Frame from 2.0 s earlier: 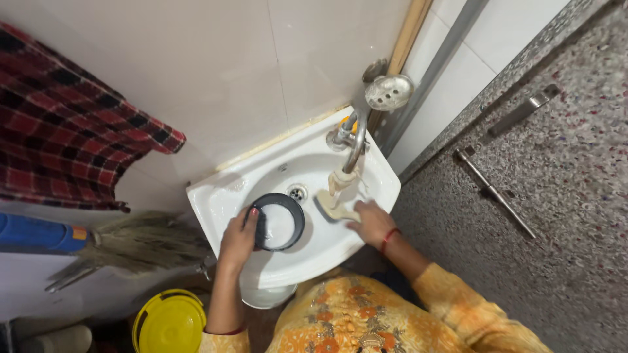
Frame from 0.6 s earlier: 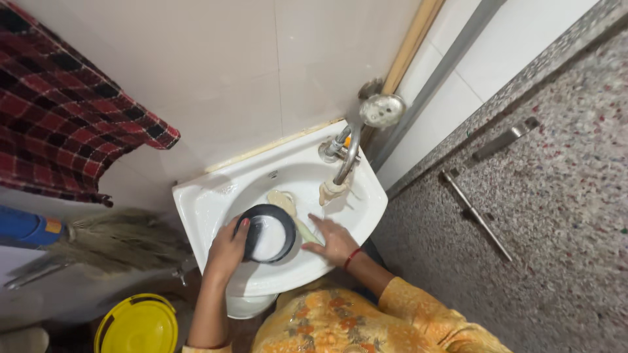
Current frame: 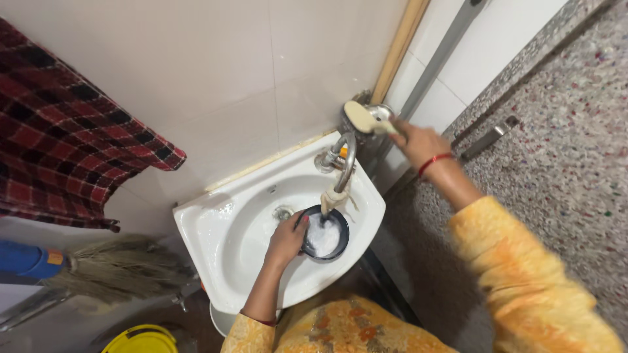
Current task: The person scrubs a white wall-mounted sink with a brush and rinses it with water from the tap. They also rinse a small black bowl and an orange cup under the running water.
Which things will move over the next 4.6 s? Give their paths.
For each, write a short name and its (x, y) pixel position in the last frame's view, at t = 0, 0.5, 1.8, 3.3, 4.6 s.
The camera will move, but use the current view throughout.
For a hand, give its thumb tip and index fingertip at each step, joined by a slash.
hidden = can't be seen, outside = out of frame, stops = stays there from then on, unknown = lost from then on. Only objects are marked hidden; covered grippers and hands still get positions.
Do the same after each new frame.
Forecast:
small black bowl: (323, 232) (304, 249) (291, 245) (280, 248) (261, 233)
scrub brush with pale green handle: (381, 126) (387, 99) (371, 94) (364, 169) (305, 212)
left hand: (306, 218)/(307, 214) (285, 233)/(282, 227) (268, 233)/(266, 226) (259, 236)/(259, 236) (293, 195)/(305, 187)
right hand: (385, 132)/(388, 116) (396, 101)/(401, 96) (370, 102)/(368, 85) (362, 192)/(367, 165) (334, 193)/(325, 188)

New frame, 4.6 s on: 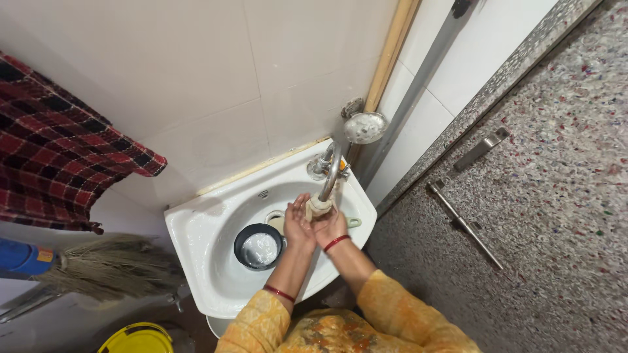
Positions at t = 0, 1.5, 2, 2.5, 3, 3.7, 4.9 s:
scrub brush with pale green handle: (306, 224) (306, 224) (306, 224) (306, 224) (306, 224) (306, 224) (384, 196)
left hand: (289, 204)/(301, 196) (294, 200)/(306, 193) (307, 199)/(310, 197) (288, 204)/(299, 199) (299, 200)/(309, 199) (373, 159)/(381, 148) (323, 208)/(324, 201)
right hand: (331, 201)/(323, 197) (328, 201)/(318, 195) (342, 187)/(335, 181) (327, 197)/(315, 194) (334, 200)/(321, 196) (381, 116)/(375, 112) (396, 202)/(388, 191)

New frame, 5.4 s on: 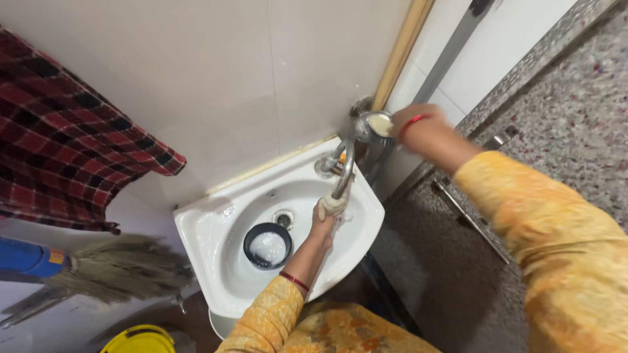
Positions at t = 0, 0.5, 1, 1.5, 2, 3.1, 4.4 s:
scrub brush with pale green handle: (391, 128) (391, 126) (368, 198) (305, 218) (285, 243) stops
small orange soap bar: (342, 157) (342, 157) (342, 157) (342, 157) (342, 157) (374, 192) (379, 136)
left hand: (337, 206)/(337, 195) (340, 204)/(340, 193) (312, 201)/(316, 199) (305, 204)/(313, 199) (323, 184)/(328, 181) (335, 191)/(342, 186) (325, 207)/(332, 203)
right hand: (395, 133)/(405, 133) (405, 133)/(389, 127) (373, 213)/(370, 193) (323, 209)/(319, 203) (367, 157)/(362, 145) (361, 196)/(365, 182) (371, 126)/(356, 123)

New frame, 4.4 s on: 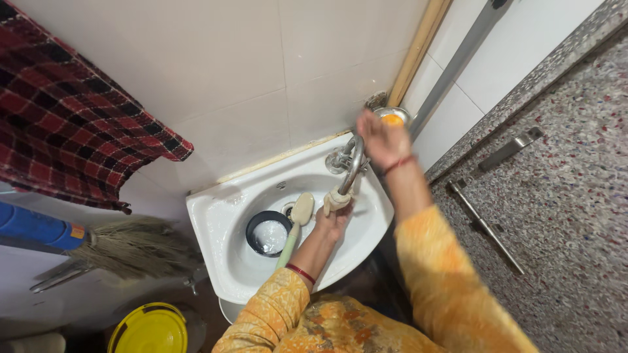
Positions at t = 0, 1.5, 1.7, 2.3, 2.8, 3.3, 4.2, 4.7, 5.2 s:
left hand: (335, 196)/(342, 192) (311, 200)/(327, 195) (309, 202)/(326, 199) (248, 148)/(259, 133) (296, 195)/(310, 195) (303, 205)/(318, 204) (315, 194)/(330, 194) (316, 197)/(330, 197) (398, 161)/(399, 151)
right hand: (383, 113)/(368, 111) (355, 196)/(345, 190) (356, 199)/(342, 192) (297, 143)/(287, 130) (337, 196)/(331, 199) (342, 203)/(334, 205) (349, 201)/(336, 195) (352, 202)/(336, 197) (424, 142)/(414, 131)

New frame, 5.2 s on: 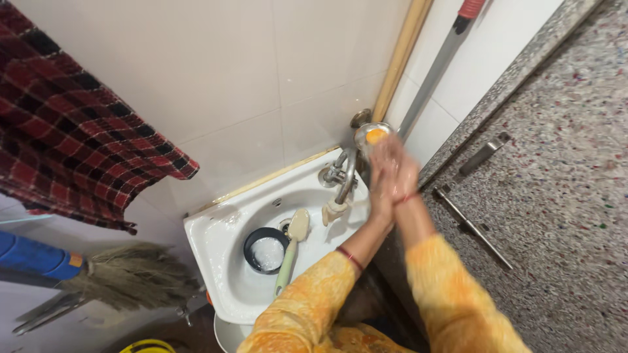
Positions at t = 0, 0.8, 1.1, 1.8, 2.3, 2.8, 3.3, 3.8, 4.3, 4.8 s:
small black bowl: (266, 251) (266, 251) (266, 251) (266, 251) (266, 251) (266, 251) (266, 251) (256, 261) (212, 322) outside
scrub brush with pale green handle: (291, 249) (291, 249) (291, 249) (291, 249) (291, 249) (291, 249) (291, 249) (303, 254) (294, 263) (398, 262)
left hand: (378, 173)/(378, 163) (304, 215)/(317, 212) (300, 229)/(311, 225) (289, 217)/(299, 212) (308, 205)/(315, 200) (326, 210)/(320, 207) (267, 240)/(266, 228) (240, 274)/(229, 268) (183, 342)/(176, 338) outside
right hand: (400, 154)/(389, 144) (342, 219)/(331, 216) (334, 227)/(326, 227) (326, 206)/(317, 209) (338, 204)/(328, 198) (327, 208)/(323, 207) (293, 227)/(296, 229) (298, 248)/(302, 226) (288, 260)/(282, 242) (387, 262)/(392, 269)

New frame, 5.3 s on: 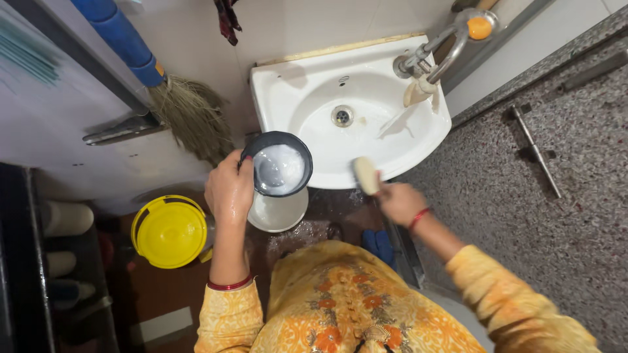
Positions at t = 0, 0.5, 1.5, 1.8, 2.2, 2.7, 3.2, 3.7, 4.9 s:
small black bowl: (277, 164) (309, 165) (304, 176) (298, 176) (283, 173) (306, 154) (390, 146) (380, 140) (266, 240)
scrub brush with pale green handle: (379, 192) (462, 100) (459, 77) (443, 90) (428, 156) (381, 189) (419, 184) (354, 194) (294, 89)
left hand: (249, 157)/(247, 152) (277, 159)/(274, 152) (270, 176)/(268, 171) (265, 174)/(261, 167) (259, 167)/(253, 148) (291, 140)/(287, 120) (385, 135)/(385, 113) (350, 122)/(348, 107) (245, 236)/(242, 219)
right hand: (378, 193)/(372, 180) (434, 106)/(434, 93) (439, 65)/(443, 58) (432, 89)/(444, 76) (426, 158)/(429, 157) (393, 201)/(380, 181) (412, 199)/(408, 180) (367, 209)/(349, 191) (313, 99)/(289, 93)

